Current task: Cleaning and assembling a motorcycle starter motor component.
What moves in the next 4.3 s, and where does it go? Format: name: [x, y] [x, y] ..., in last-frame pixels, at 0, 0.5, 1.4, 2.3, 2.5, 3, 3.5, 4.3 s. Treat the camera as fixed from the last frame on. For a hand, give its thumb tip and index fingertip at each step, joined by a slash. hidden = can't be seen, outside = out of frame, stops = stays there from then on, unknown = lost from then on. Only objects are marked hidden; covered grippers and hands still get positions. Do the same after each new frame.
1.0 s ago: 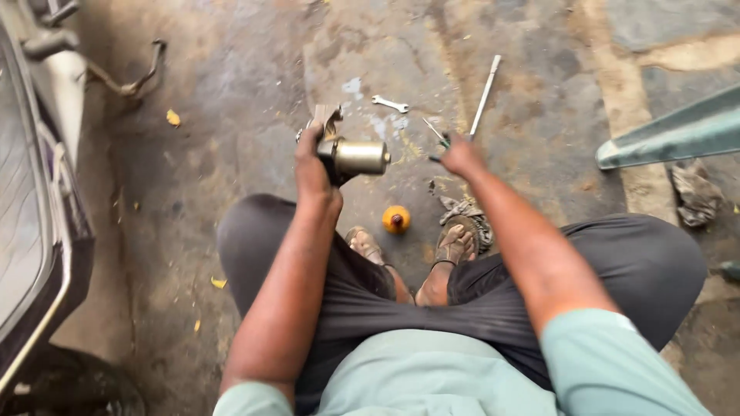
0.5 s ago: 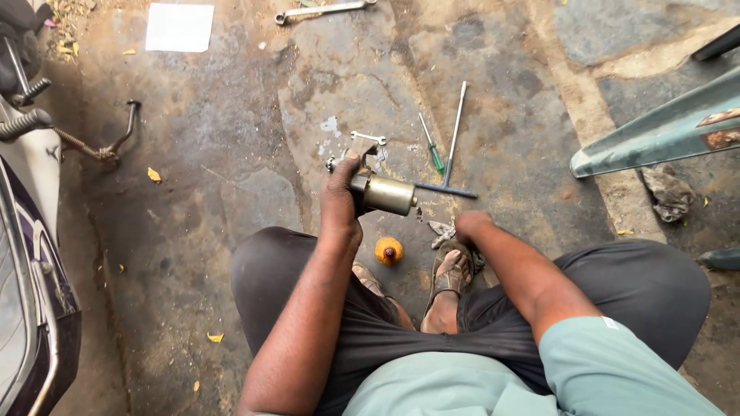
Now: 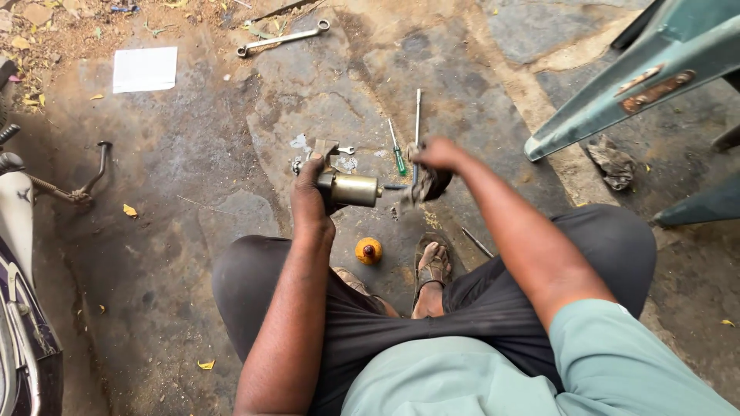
metal starter motor: [345, 188] [337, 183] [371, 246] [354, 171] [343, 182] [345, 181] [348, 179] [345, 175]
dirty grey rag: [425, 183] [606, 76] [388, 203] [398, 203] [384, 222] [363, 191] [357, 205] [346, 208]
left hand: [315, 160]/[325, 162] [306, 155]/[314, 156] [386, 219]/[391, 198] [326, 166]/[343, 158] [331, 162]/[337, 162] [317, 161]/[333, 161] stops
right hand: [413, 160]/[424, 157] [514, 124]/[515, 104] [389, 200]/[380, 181] [405, 157]/[398, 148] [392, 180]/[388, 170] [385, 200]/[374, 181] [378, 191]/[370, 169] [378, 193]/[355, 169]

